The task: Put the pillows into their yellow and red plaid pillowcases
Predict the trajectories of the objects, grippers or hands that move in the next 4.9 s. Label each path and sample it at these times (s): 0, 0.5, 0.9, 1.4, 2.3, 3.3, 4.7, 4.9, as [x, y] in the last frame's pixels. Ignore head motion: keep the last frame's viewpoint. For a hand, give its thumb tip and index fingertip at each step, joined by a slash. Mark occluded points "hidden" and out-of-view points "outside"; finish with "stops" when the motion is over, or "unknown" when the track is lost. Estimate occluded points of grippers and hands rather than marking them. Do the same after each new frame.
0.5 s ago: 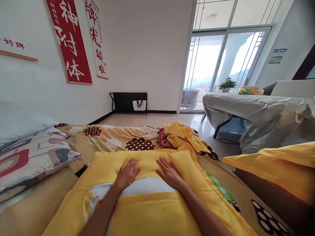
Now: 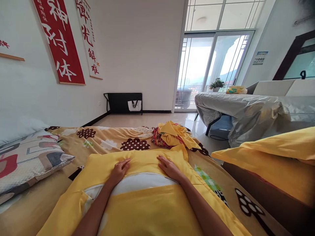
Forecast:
pillow in yellow pillowcase: [143, 195] [143, 195] [141, 190] [141, 191] [145, 188] [144, 192] [144, 188] [144, 187]
left hand: [129, 163]/[131, 160] [150, 182]/[164, 175] [180, 189]/[175, 184] [176, 190]/[177, 190] [176, 177]/[176, 183] [182, 177]/[183, 183] [176, 173]/[176, 178] [175, 174]/[176, 178]
right hand: [158, 163]/[156, 157] [183, 175]/[180, 178] [189, 186]/[181, 183] [188, 182]/[182, 179] [188, 181]/[193, 184] [185, 181]/[191, 186] [184, 181]/[181, 174] [182, 185]/[181, 181]

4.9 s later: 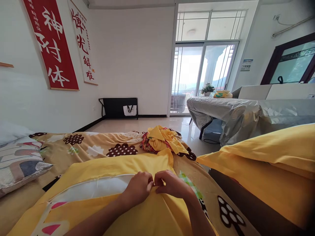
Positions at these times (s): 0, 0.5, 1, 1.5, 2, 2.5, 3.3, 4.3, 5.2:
left hand: [151, 182]/[153, 187] [150, 183]/[151, 187] [150, 185]/[151, 186] [144, 195]/[145, 192] [122, 212]/[130, 211] [149, 184]/[150, 187] [153, 188]/[155, 191] [136, 184]/[135, 192] [122, 186]/[125, 191]
right hand: [158, 193]/[157, 189] [163, 193]/[156, 197] [158, 191]/[154, 191] [160, 190]/[157, 192] [162, 189]/[158, 191] [162, 188]/[159, 191] [163, 187]/[161, 190] [163, 189]/[161, 192] [130, 187]/[128, 189]

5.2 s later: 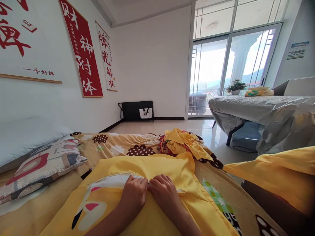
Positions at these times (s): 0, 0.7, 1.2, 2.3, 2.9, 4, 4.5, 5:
pillow in yellow pillowcase: [144, 197] [142, 198] [136, 200] [128, 197] [124, 200] [129, 196] stops
left hand: [143, 184]/[146, 189] [126, 182]/[127, 186] [118, 184]/[122, 189] [104, 184]/[108, 189] [104, 184]/[108, 190] [91, 184]/[94, 189] [82, 185]/[85, 190] [77, 185]/[79, 189]
right hand: [151, 186]/[149, 187] [153, 182]/[153, 189] [145, 184]/[139, 183] [127, 184]/[124, 188] [112, 184]/[109, 188] stops

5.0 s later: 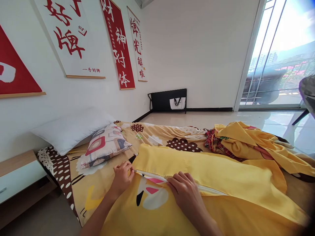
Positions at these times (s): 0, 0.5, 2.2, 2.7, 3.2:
pillow in yellow pillowcase: [193, 198] [193, 196] [193, 197] [196, 206] [193, 193]
left hand: [132, 169]/[134, 173] [130, 168]/[129, 173] [139, 167]/[138, 172] [132, 173]/[131, 177] [148, 152]/[142, 155]

